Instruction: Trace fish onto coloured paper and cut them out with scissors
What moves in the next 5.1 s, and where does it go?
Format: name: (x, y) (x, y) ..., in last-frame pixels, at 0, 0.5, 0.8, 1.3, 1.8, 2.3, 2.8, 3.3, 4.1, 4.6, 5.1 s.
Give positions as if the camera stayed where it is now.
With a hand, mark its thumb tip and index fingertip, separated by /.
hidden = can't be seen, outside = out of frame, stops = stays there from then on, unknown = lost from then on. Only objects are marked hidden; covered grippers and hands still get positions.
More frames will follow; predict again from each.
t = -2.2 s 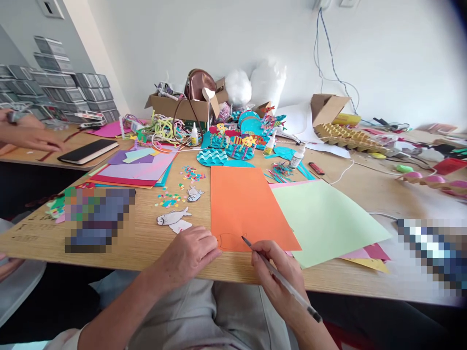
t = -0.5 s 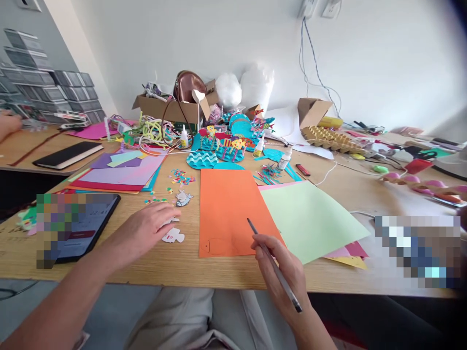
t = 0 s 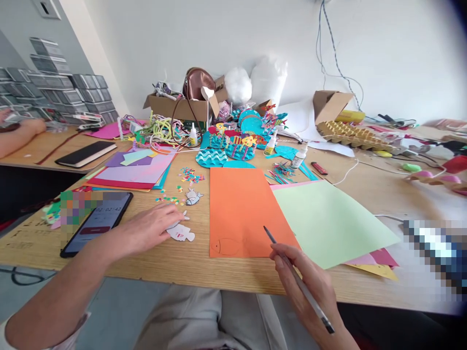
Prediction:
clear pen with black tip and end: (298, 279) (294, 278) (295, 280) (288, 280) (283, 275) (288, 277) (283, 279) (282, 279) (278, 280) (278, 274) (285, 258)
striped paper fish template: (169, 225) (169, 225) (169, 225) (169, 225) (169, 225) (169, 225) (169, 225) (169, 225) (169, 225) (176, 216) (248, 253)
white paper fish template with red marks: (180, 233) (187, 235) (185, 223) (185, 212) (189, 226) (189, 234) stops
white oval paper fish template: hidden hidden hidden hidden hidden hidden hidden (174, 226) (173, 236) (173, 248) (173, 248)
left hand: (169, 229)/(184, 223) (178, 234)/(185, 235) (183, 226)/(191, 223) (183, 205)/(189, 199) (192, 231)/(198, 228) (164, 227)/(169, 220) (166, 226)/(164, 223) (165, 227)/(169, 225) (168, 227)/(169, 224) (175, 216)/(169, 217) (236, 245)/(238, 246)
right hand: (279, 258)/(271, 251) (275, 257)/(268, 251) (276, 259)/(267, 253) (270, 259)/(261, 254) (266, 258)/(256, 252) (269, 258)/(260, 253) (265, 261)/(256, 256) (264, 261)/(255, 257) (261, 264)/(252, 259) (261, 258)/(251, 254) (260, 246)/(259, 239)

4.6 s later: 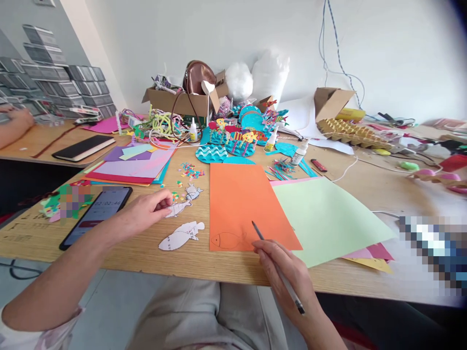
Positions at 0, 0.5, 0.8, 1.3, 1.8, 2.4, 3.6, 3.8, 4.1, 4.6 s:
clear pen with black tip and end: (278, 267) (285, 251) (313, 242) (294, 241) (282, 239) (299, 246) (284, 243) (276, 245) stops
striped paper fish template: (177, 208) (248, 245) (277, 241) (273, 241) (269, 241) (271, 241) (266, 238) (262, 239) stops
left hand: (175, 210)/(169, 211) (236, 239)/(238, 240) (230, 246)/(244, 240) (230, 242)/(248, 238) (237, 240)/(252, 244) (238, 243)/(254, 244) (242, 248)/(258, 243) (239, 246)/(256, 242) (222, 221)/(241, 223) (239, 241)/(256, 247)
right hand: (261, 252)/(251, 248) (260, 240)/(259, 234) (290, 234)/(288, 227) (283, 235)/(276, 229) (275, 236)/(267, 226) (287, 240)/(280, 232) (275, 243)/(264, 235) (264, 242)/(257, 240) stops

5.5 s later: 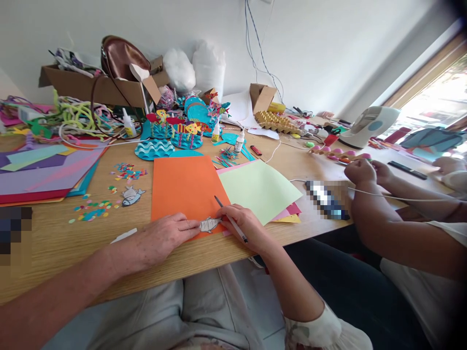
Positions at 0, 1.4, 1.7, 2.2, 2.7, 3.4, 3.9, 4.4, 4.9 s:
clear pen with black tip and end: (231, 220) (226, 212) (224, 213) (225, 214) (222, 216) (221, 219) (224, 220) (231, 218) (233, 219)
striped paper fish template: (209, 225) (199, 227) stops
left hand: (184, 234)/(203, 233) (192, 222)/(203, 234) (193, 223)/(202, 235) (192, 225)/(202, 234) (192, 222)/(199, 231) (192, 221)/(200, 225) (191, 220)/(205, 222) (194, 225)/(208, 235) (202, 228)/(211, 236)
right hand: (221, 228)/(216, 220) (215, 225)/(212, 226) (214, 226)/(210, 227) (212, 227)/(208, 228) (207, 228)/(204, 229) (202, 226)/(201, 227) (208, 229)/(206, 230) (216, 228)/(212, 230) (219, 229)/(216, 230)

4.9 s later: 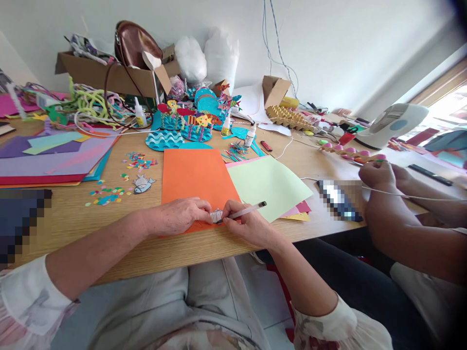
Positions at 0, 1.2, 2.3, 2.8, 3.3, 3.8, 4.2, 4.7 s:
clear pen with black tip and end: (242, 212) (248, 214) (244, 213) (248, 214) (247, 214) (250, 209) stops
right hand: (228, 221)/(225, 222) (234, 223)/(230, 224) (231, 221)/(229, 223) (232, 222)/(229, 223) (231, 221)/(229, 223) (235, 216)/(235, 217) stops

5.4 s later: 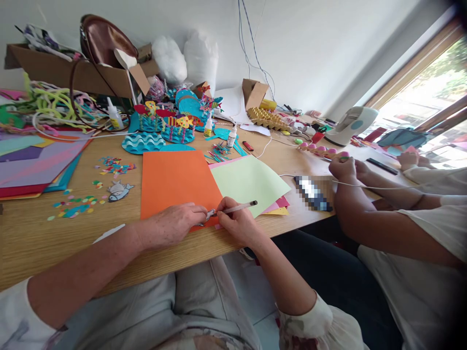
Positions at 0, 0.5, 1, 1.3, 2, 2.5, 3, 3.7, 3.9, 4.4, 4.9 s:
left hand: (196, 221)/(207, 229) (197, 221)/(205, 230) (202, 220)/(217, 222) (204, 221)/(216, 223) (201, 221)/(215, 222) (204, 221)/(213, 225) (207, 221)/(214, 224) (202, 223)/(214, 223) stops

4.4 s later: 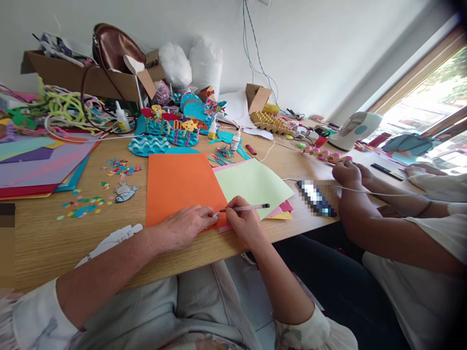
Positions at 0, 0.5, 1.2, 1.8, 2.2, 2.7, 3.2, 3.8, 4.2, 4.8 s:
clear pen with black tip and end: (244, 208) (242, 209) (239, 207) (235, 207) (235, 208) (230, 207) (228, 209) (228, 208) (227, 208) (224, 207)
left hand: (205, 225)/(218, 225) (207, 225)/(218, 225) (205, 226)/(217, 225) (205, 228)/(215, 227) (199, 225)/(212, 226) (197, 228)/(213, 224) (197, 231)/(211, 226) (196, 230)/(212, 225) (195, 231)/(210, 227) (194, 232)/(208, 228)
right hand: (228, 210)/(228, 213) (227, 214)/(228, 216) (225, 209)/(225, 212) (222, 213)/(221, 215) (222, 212)/(221, 214) (217, 213)/(216, 215) (214, 213)/(214, 216) (215, 213)/(214, 216) (214, 212)/(214, 214) (211, 214)/(210, 216)

